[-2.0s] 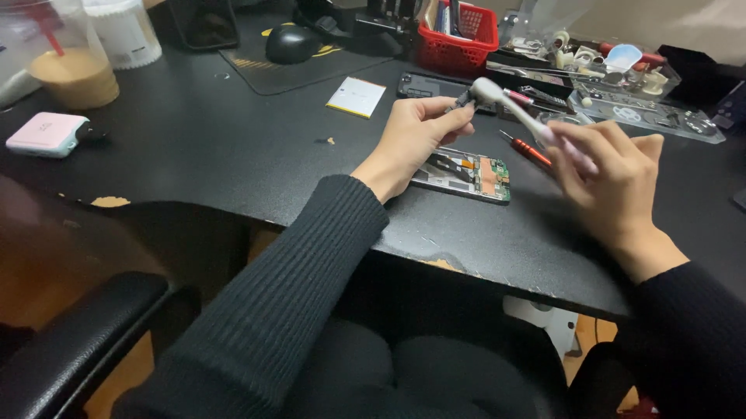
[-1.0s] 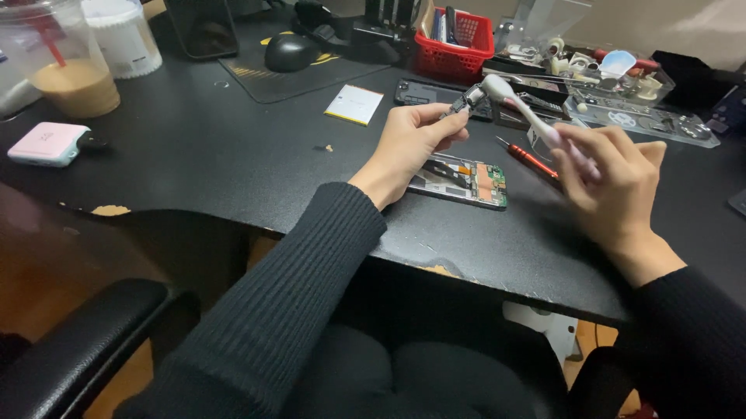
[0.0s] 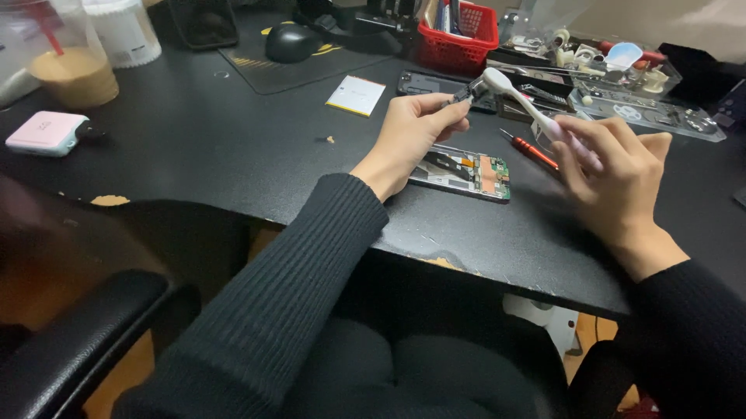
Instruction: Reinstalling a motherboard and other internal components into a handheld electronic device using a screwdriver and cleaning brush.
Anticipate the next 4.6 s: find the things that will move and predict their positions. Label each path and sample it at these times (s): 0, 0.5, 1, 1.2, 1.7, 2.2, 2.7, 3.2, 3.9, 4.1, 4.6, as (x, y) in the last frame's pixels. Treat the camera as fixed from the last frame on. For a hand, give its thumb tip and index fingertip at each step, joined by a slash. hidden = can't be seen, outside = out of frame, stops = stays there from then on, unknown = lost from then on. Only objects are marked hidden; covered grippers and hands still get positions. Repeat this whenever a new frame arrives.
pink and white toothbrush: (544, 121) (534, 127) (545, 122) (526, 135) (529, 132) (532, 134) (527, 137) (532, 132) (532, 130) (551, 117) (550, 118)
small black phone component: (470, 93) (456, 97) (453, 98) (457, 109) (465, 117) (473, 112) (466, 113) (471, 105) (468, 106) (475, 101) (477, 99)
left hand: (469, 103)/(470, 116) (464, 95)/(450, 114) (451, 93)/(437, 108) (454, 96)/(437, 104) (466, 105)/(472, 101) (473, 115)/(472, 113) (466, 112)/(466, 107) (467, 110)/(468, 104) stops
right hand: (556, 136)/(559, 122) (549, 139)/(552, 126) (559, 137)/(562, 123) (539, 146)/(545, 131) (546, 145)/(546, 130) (545, 146)/(546, 132) (539, 153)/(540, 135) (549, 146)/(548, 128) (552, 142)/(548, 129) (566, 135)/(570, 120) (564, 133)/(568, 119)

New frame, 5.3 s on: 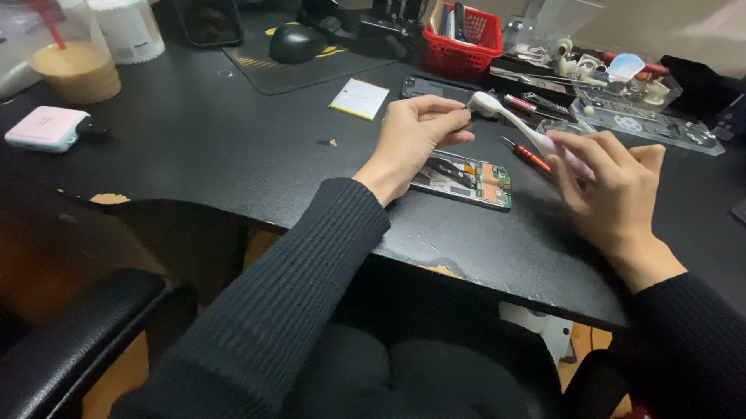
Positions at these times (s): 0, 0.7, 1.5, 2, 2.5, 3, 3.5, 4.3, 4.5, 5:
pink and white toothbrush: (534, 136) (564, 122) (551, 127) (555, 125) (548, 128) (550, 127) (553, 126) (536, 135) (552, 128) (558, 123)
right hand: (551, 151)/(551, 136) (581, 139)/(582, 126) (562, 146)/(568, 128) (572, 144)/(577, 127) (562, 144)/(564, 131) (563, 143)/(567, 131) (565, 142)/(570, 129) (556, 148)/(555, 136) (564, 144)/(568, 131) (572, 143)/(575, 129)

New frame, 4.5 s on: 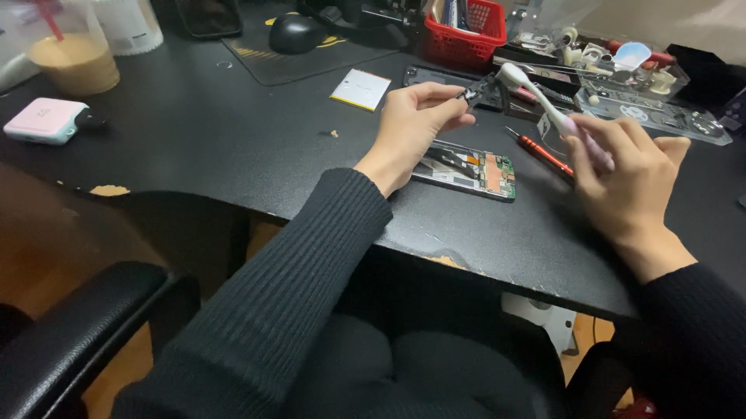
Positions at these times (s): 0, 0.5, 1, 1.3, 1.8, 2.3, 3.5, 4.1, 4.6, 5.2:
pink and white toothbrush: (557, 118) (563, 113) (541, 127) (545, 122) (554, 116) (543, 121) (549, 119) (529, 133) (525, 135) (537, 126)
small black phone component: (477, 92) (474, 93) (459, 92) (470, 96) (471, 93) (470, 88) (480, 90) (462, 93) (461, 87) (457, 111)
left hand: (466, 104)/(468, 92) (463, 94)/(468, 91) (460, 99)/(453, 73) (461, 97)/(455, 96) (455, 91)/(449, 95) (460, 102)/(452, 97) (471, 99)/(460, 92) (463, 105)/(458, 85) (460, 95)/(452, 80) (462, 89)/(464, 87)
right hand: (569, 134)/(574, 120) (578, 133)/(581, 118) (556, 139)/(559, 125) (564, 136)/(566, 122) (571, 132)/(575, 117) (560, 136)/(561, 121) (563, 142)/(564, 126) (543, 152)/(544, 136) (541, 152)/(540, 137) (553, 143)/(554, 127)

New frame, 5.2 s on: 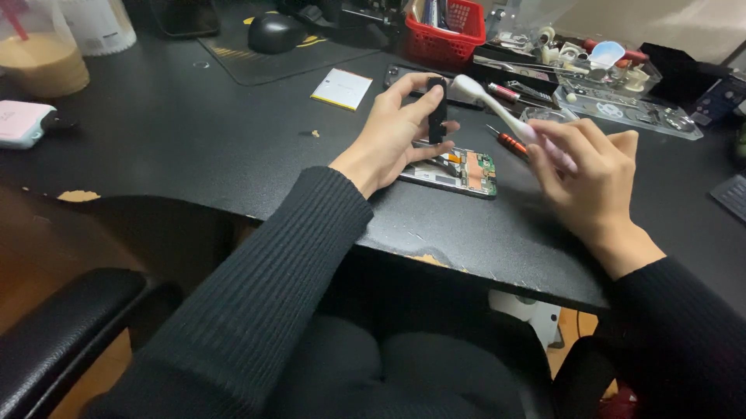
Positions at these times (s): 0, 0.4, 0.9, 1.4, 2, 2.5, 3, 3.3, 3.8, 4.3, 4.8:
pink and white toothbrush: (515, 125) (513, 127) (508, 130) (524, 121) (522, 124) (510, 131) (510, 132) (509, 130) (511, 130) (576, 95) (690, 131)
small black phone component: (437, 111) (452, 99) (450, 105) (452, 98) (453, 105) (445, 98) (450, 107) (452, 95) (453, 102) (451, 83) (404, 65)
left hand: (441, 89)/(443, 87) (453, 114)/(454, 91) (454, 116)/(449, 99) (455, 111)/(450, 94) (447, 97)/(459, 92) (453, 119)/(446, 90) (459, 123)/(461, 99) (451, 106)/(454, 91) (451, 110)/(455, 94) (440, 94)/(442, 81) (398, 82)/(399, 70)
right hand: (531, 141)/(532, 125) (528, 142)/(530, 129) (524, 147)/(524, 133) (535, 140)/(537, 125) (533, 142)/(536, 128) (523, 143)/(524, 133) (522, 146)/(525, 130) (524, 148)/(525, 134) (525, 145)/(526, 132) (583, 120)/(587, 97) (709, 119)/(718, 107)

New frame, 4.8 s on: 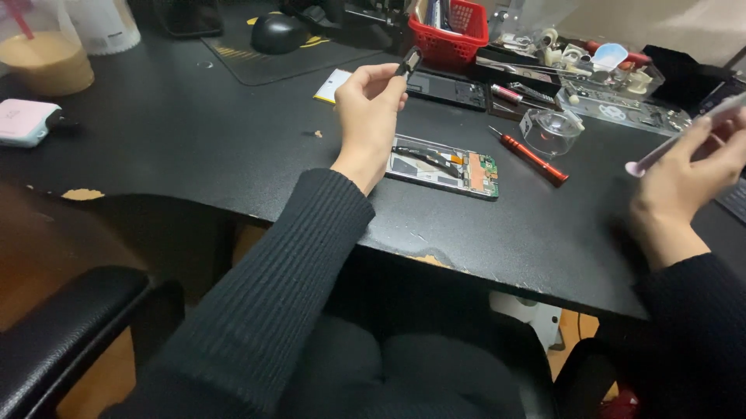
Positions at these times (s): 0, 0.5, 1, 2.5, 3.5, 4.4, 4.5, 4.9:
pink and white toothbrush: (694, 132) (650, 95) (690, 113) (654, 117) stops
small black phone component: (408, 64) (407, 64) (401, 63) (409, 73) (423, 87) (415, 144) stops
opened smartphone chassis: (438, 165) (438, 165) (438, 165) (436, 165) (461, 158) stops
left hand: (401, 80)/(402, 69) (400, 81)/(396, 82) (390, 81)/(388, 83) (407, 82)/(400, 85) (419, 80)/(405, 61) (412, 127)/(417, 119) (414, 127)/(419, 123) (412, 113)/(419, 112)
right hand: (713, 120)/(722, 107) (627, 120)/(633, 120) (696, 107)/(700, 108) (450, 186)/(467, 118) (478, 181)/(494, 120) (478, 182)/(489, 132) stops

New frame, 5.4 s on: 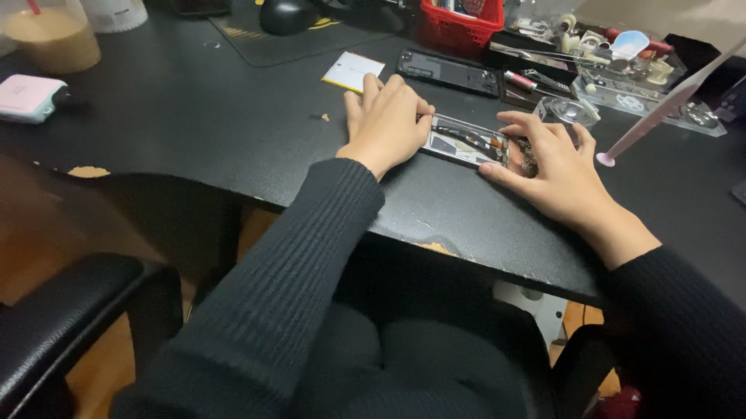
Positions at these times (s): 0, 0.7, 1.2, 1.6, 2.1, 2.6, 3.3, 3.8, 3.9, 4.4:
red precision screwdriver: (518, 129) (518, 129) (518, 129) (518, 129) (534, 150) (556, 133) (599, 118) (620, 110) (616, 112) (611, 111)
left hand: (428, 115)/(431, 118) (417, 96)/(420, 79) (413, 118)/(433, 112) (418, 119)/(430, 122) (423, 103)/(427, 97) (429, 155)/(432, 118) (432, 156)/(428, 128) (437, 154)/(433, 128) stops
right hand: (485, 169)/(498, 122) (484, 169)/(497, 125) (503, 143)/(511, 107) (568, 146)/(558, 144) (552, 160)/(555, 160) (576, 126)/(578, 123) (629, 101)/(632, 110) (669, 87)/(662, 96) (668, 89)/(663, 97) (658, 88)/(657, 97)

